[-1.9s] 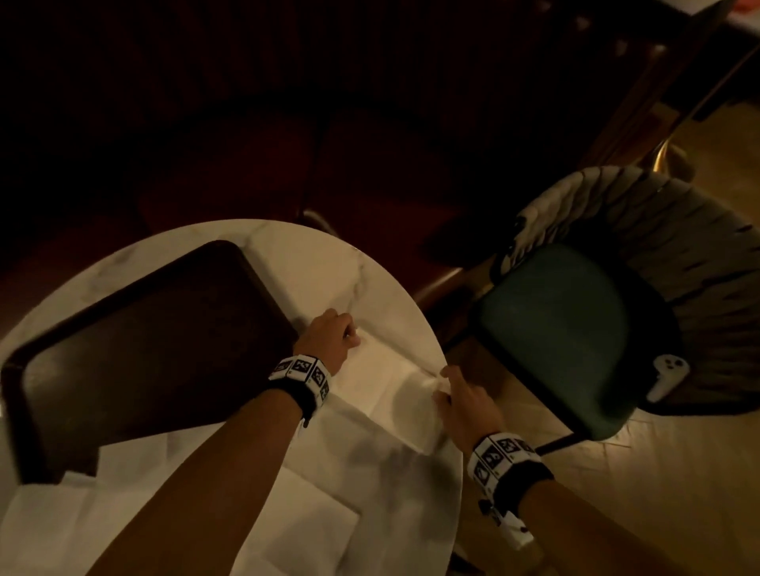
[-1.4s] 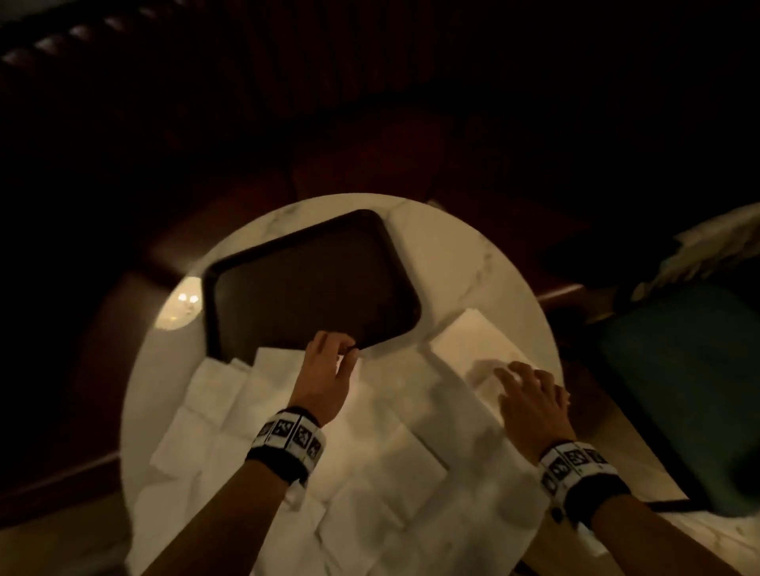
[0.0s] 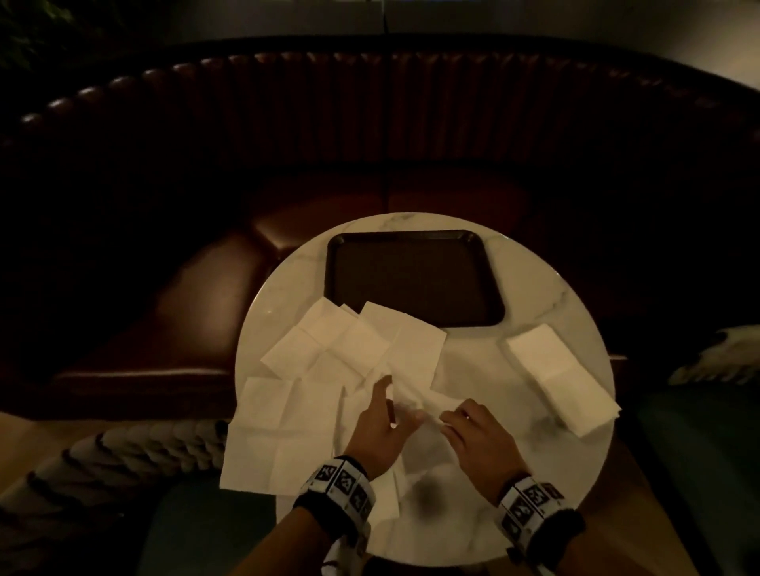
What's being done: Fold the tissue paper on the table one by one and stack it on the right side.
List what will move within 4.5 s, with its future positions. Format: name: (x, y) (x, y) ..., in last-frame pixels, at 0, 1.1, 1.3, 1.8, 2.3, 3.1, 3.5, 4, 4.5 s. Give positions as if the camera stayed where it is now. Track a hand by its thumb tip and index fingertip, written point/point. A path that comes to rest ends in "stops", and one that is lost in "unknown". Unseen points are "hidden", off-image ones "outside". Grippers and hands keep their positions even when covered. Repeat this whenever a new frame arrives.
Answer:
white tissue paper: (418, 418) (389, 414) (398, 418) (382, 420) (335, 409) (295, 441) (322, 437) (365, 432) (434, 401)
left hand: (422, 410)/(398, 376) (329, 396)/(338, 374) (335, 399)/(341, 383) (364, 390)/(364, 384) (314, 363)/(316, 350) (285, 353)/(307, 335) (306, 342)/(315, 342) (369, 394)/(371, 390) (394, 339)/(400, 342)
right hand: (444, 440)/(439, 432) (443, 396)/(439, 358) (454, 404)/(453, 381) (394, 413)/(398, 366) (384, 422)/(364, 365) (345, 407)/(333, 383) (370, 388)/(352, 382) (370, 397)/(367, 392) (489, 397)/(480, 396)

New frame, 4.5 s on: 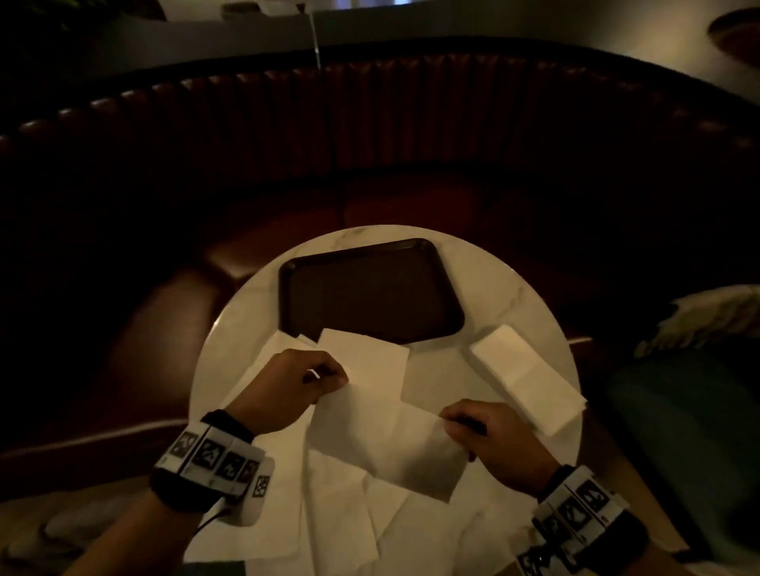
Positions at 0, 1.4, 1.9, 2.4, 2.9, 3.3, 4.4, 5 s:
white tissue paper: (389, 439) (530, 365) (528, 378) stops
white tissue paper: (243, 528) (243, 528) (243, 528) (243, 528) (256, 482) (266, 474) (289, 509) (440, 430)
left hand: (340, 379)/(347, 382) (496, 372)/(508, 356) (314, 490)/(309, 465) (250, 513)/(247, 464) (246, 478)/(252, 468) (232, 449)/(241, 450) (263, 451)/(269, 445) (408, 360)/(412, 362)
right hand: (446, 424)/(437, 425) (529, 389)/(528, 367) (420, 446)/(412, 441) (369, 531)/(363, 524) (431, 556)/(413, 517) (394, 502)/(384, 492) (365, 466)/(361, 473) (503, 442)/(494, 437)

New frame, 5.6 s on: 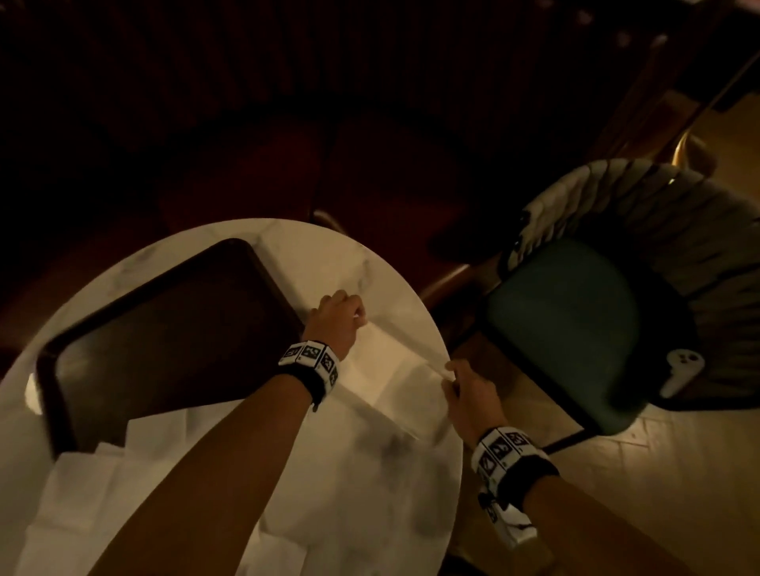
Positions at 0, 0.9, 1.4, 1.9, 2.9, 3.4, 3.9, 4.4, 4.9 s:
white tissue paper: outside outside outside outside outside outside (343, 457) (392, 380) (379, 368)
left hand: (363, 319)/(361, 317) outside outside outside outside outside (298, 395)/(287, 405) (373, 330)/(361, 324) (333, 317)/(351, 328)
right hand: (447, 381)/(446, 370) (390, 430)/(390, 401) outside outside outside outside (403, 439)/(398, 439) (442, 381)/(443, 368) (398, 396)/(387, 363)

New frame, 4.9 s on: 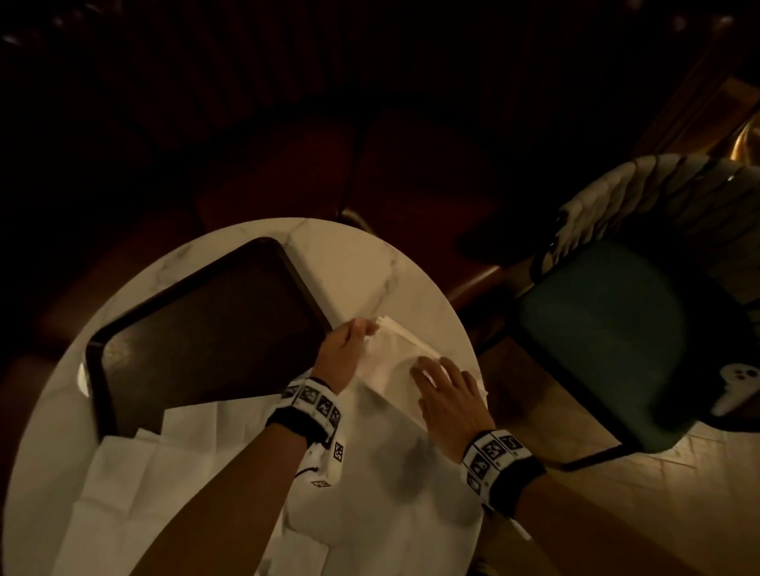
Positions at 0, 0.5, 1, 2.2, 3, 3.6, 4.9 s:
white tissue paper: (404, 371) (416, 383) stops
white tissue paper: outside outside outside (322, 550) outside outside outside
left hand: (359, 318)/(377, 329) (197, 434)/(230, 428) outside outside outside outside outside
right hand: (424, 400)/(413, 365) (365, 472)/(363, 461) outside outside outside outside outside

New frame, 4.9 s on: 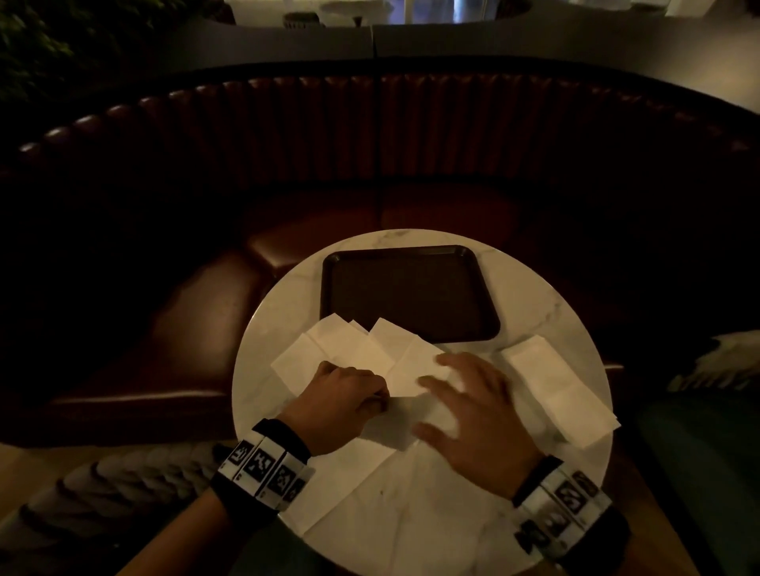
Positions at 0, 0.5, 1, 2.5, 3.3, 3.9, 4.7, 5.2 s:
white tissue paper: (406, 422) (403, 428) (468, 415) (558, 386) stops
white tissue paper: (332, 481) (332, 481) (332, 481) (332, 481) (344, 444) (387, 475) (407, 442) (512, 403)
left hand: (384, 394)/(388, 399) (366, 382)/(371, 379) (456, 345)/(456, 349) (479, 401)/(485, 388) (320, 438)/(322, 435) (382, 435)/(382, 440) (367, 376)/(366, 386) (508, 332)/(500, 333)
right hand: (414, 424)/(419, 386) (430, 411)/(430, 411) (530, 431)/(525, 428) (551, 404)/(553, 381) (481, 480)/(481, 489) (376, 450)/(373, 451) (468, 433)/(456, 440) (568, 417)/(563, 415)

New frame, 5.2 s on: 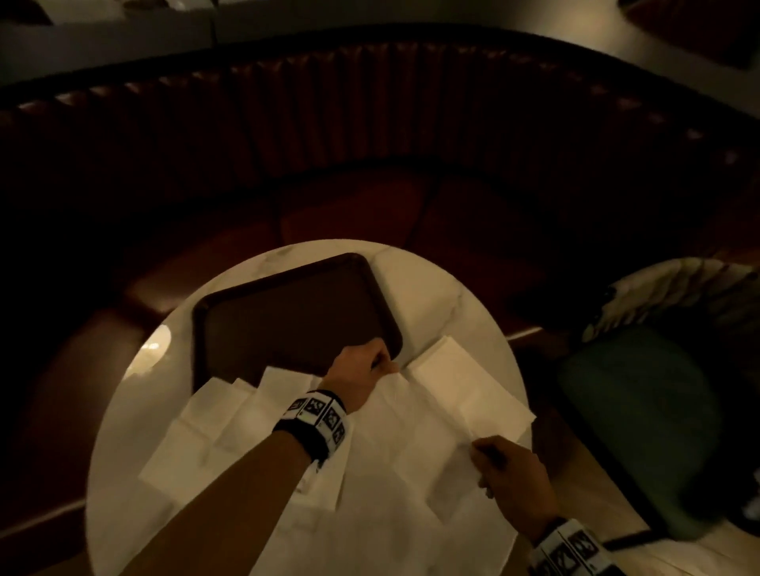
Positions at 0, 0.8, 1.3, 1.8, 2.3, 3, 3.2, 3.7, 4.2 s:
white tissue paper: (418, 442) (461, 388) (471, 393) (470, 385) (475, 393) stops
white tissue paper: (285, 398) (285, 398) (285, 398) (285, 398) (285, 398) (285, 398) (285, 398) (320, 428) (260, 453)
left hand: (395, 364)/(387, 367) (447, 336)/(431, 335) (461, 342)/(445, 333) (456, 382)/(465, 364) (370, 421)/(372, 399) (270, 493)/(259, 476) (293, 434)/(281, 427) (306, 387)/(304, 389) (250, 453)/(242, 460)
right hand: (473, 450)/(468, 448) (504, 401)/(505, 394) (516, 405)/(518, 391) (475, 409)/(474, 384) (459, 444)/(451, 412) (386, 551)/(392, 540) (409, 546)/(408, 549) (446, 537)/(446, 514) (410, 565)/(391, 520)

